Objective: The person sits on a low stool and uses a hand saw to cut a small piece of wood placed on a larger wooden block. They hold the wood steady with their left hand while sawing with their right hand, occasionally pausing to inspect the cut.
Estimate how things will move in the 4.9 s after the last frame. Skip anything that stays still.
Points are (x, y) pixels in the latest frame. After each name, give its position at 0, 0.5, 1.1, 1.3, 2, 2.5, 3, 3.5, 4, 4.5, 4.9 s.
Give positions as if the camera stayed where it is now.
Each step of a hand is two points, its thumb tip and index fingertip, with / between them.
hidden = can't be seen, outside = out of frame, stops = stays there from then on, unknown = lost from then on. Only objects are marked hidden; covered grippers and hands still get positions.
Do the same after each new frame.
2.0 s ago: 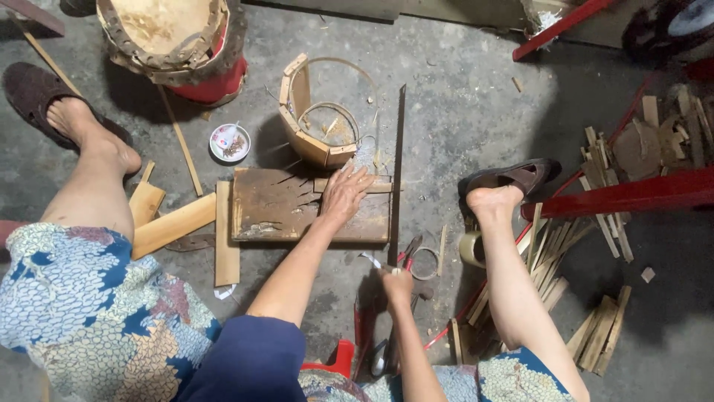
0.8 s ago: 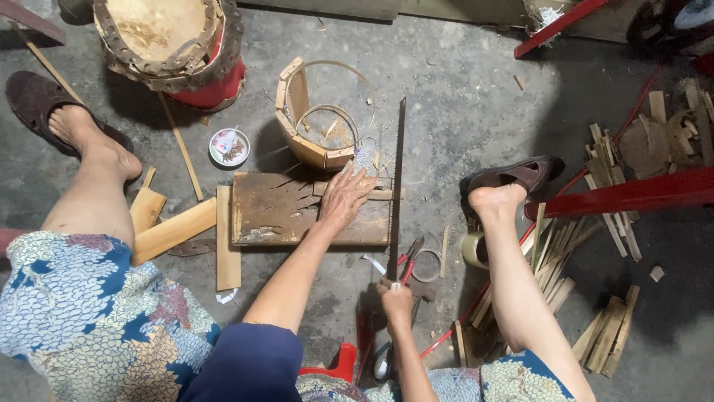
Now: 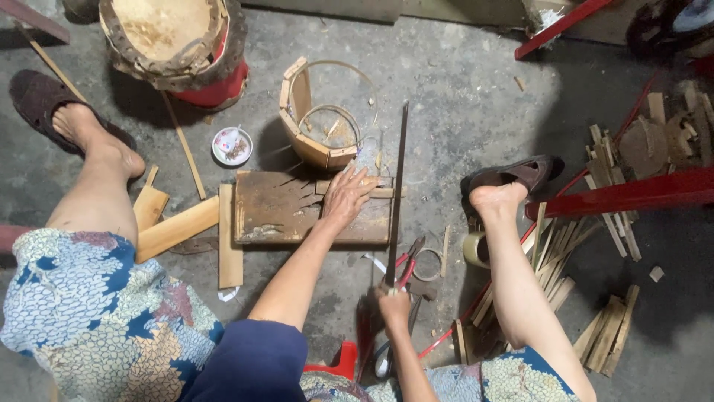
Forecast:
hand saw: (397, 212) (395, 213) (400, 191) (396, 216) (396, 202) (405, 204) (411, 209) (408, 202) stops
small wooden stave: (357, 190) (356, 189) (357, 187) (355, 188) (357, 188) (368, 187) stops
left hand: (370, 198)/(379, 184) (370, 194)/(379, 180) (369, 196)/(378, 181) (368, 195)/(377, 182) (356, 218)/(354, 190) (333, 237)/(328, 205) (330, 224)/(327, 204) (387, 194)/(390, 169) (383, 193)/(388, 173) stops
right hand: (531, 161)/(502, 162) (540, 164)/(510, 172) (537, 156)/(509, 164) (538, 157)/(505, 161) (527, 163)/(504, 164) (536, 170)/(511, 156) (546, 180)/(520, 163) (542, 160)/(515, 151) (533, 158)/(507, 151) stops

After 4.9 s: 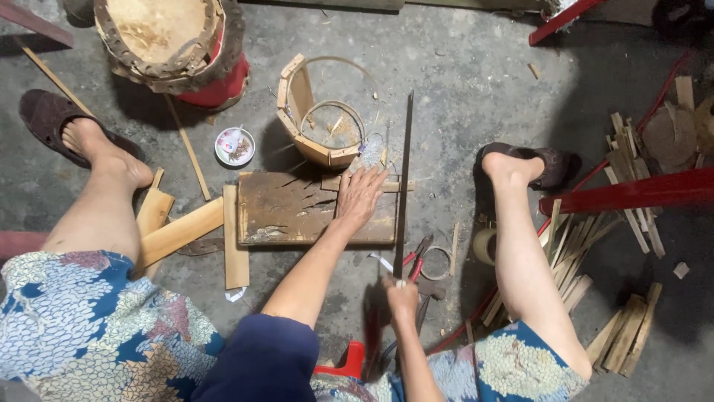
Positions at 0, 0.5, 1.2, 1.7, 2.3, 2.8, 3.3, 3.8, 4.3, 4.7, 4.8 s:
hand saw: (403, 201) (405, 181) (405, 192) (406, 187) (402, 207) stops

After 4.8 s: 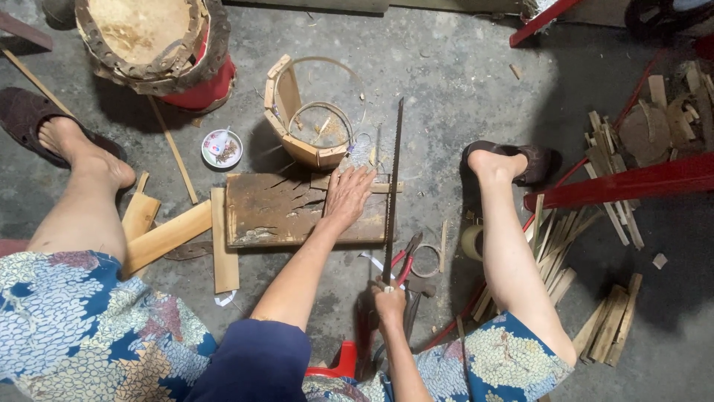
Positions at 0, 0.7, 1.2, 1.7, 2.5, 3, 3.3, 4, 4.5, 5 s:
hand saw: (393, 208) (392, 207) (392, 208) (392, 207) (423, 208) (421, 199) (425, 195) stops
left hand: (370, 194)/(375, 174) (370, 194)/(375, 174) (369, 195)/(375, 173) (369, 194)/(375, 173) (368, 195)/(373, 173) (367, 196)/(371, 173) (369, 197)/(373, 173) (368, 191)/(373, 168) (370, 196)/(374, 175) (382, 229)/(387, 213)
right hand: (524, 148)/(498, 135) (521, 150)/(496, 136) (519, 150)/(496, 134) (520, 151)/(499, 134) (520, 153)/(495, 137) (518, 144)/(494, 134) (443, 133)/(438, 130) (387, 131)/(388, 130) (427, 207)/(429, 198) (411, 238)/(417, 236)

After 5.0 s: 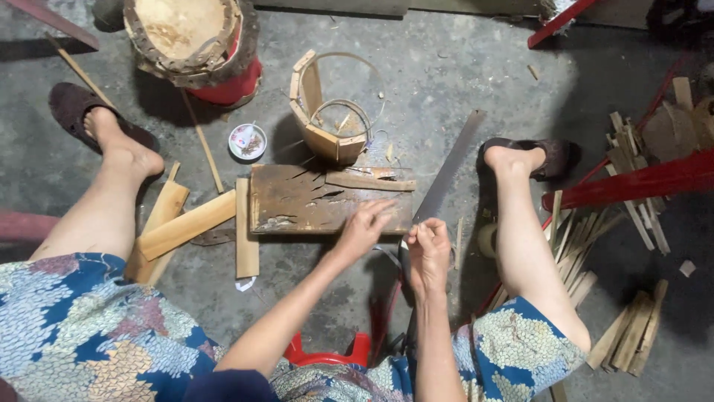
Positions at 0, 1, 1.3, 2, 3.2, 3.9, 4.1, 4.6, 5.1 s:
small wooden stave: (370, 183) (370, 183) (370, 183) (370, 183) (366, 187) (361, 195) (362, 189) stops
tiny wood offcut: hidden (416, 235) (411, 231) (389, 236) (416, 238) stops
left hand: (391, 217)/(397, 202) (421, 225)/(416, 239) (412, 220)/(408, 236) (387, 231)/(385, 242) (354, 199)/(360, 182) (353, 200)/(362, 192) (355, 197)/(365, 185) (362, 200)/(381, 183) (386, 207)/(400, 184)
right hand: (419, 226)/(425, 224) (427, 229)/(424, 237) (422, 224)/(420, 228) (393, 230)/(390, 241) (425, 224)/(420, 233) stops

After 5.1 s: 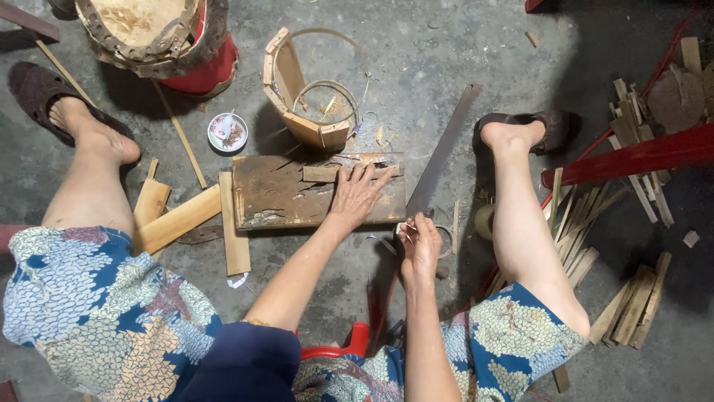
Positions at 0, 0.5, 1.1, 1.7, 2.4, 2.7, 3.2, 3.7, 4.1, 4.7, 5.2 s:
tiny wood offcut: (407, 227) (407, 228) (389, 220) (394, 224) (398, 229) (398, 230) (407, 230) (407, 229) (406, 233) hidden hidden
left hand: (379, 195)/(392, 171) (393, 207)/(391, 199) (385, 217)/(383, 216) (348, 196)/(347, 195) (277, 179)/(276, 178) (261, 167)/(260, 166) (228, 146)/(223, 137) (227, 142)/(221, 134) (227, 139)/(219, 132) (292, 168)/(295, 165) (372, 188)/(373, 175)
right hand: (419, 214)/(415, 224) (416, 213)/(411, 223) (391, 213)/(387, 227) (399, 215)/(394, 221) (401, 215)/(397, 222) (404, 215)/(400, 222) (414, 217)/(410, 222) (413, 224)/(409, 228) (412, 227)/(408, 232) (398, 237)/(420, 238) (398, 251)/(431, 233)

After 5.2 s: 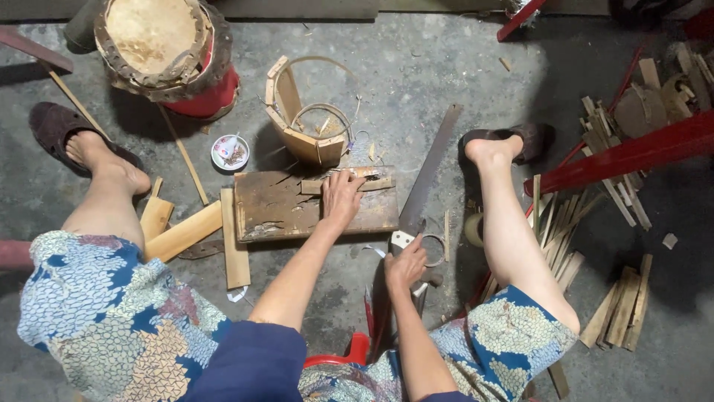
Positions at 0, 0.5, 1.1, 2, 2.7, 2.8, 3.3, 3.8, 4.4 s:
hand saw: (421, 190) (433, 187) (407, 166) (391, 166) (390, 162) stops
right hand: (391, 256)/(422, 236) (411, 242)/(435, 235) (399, 245)/(403, 249) (385, 243)/(392, 242) stops

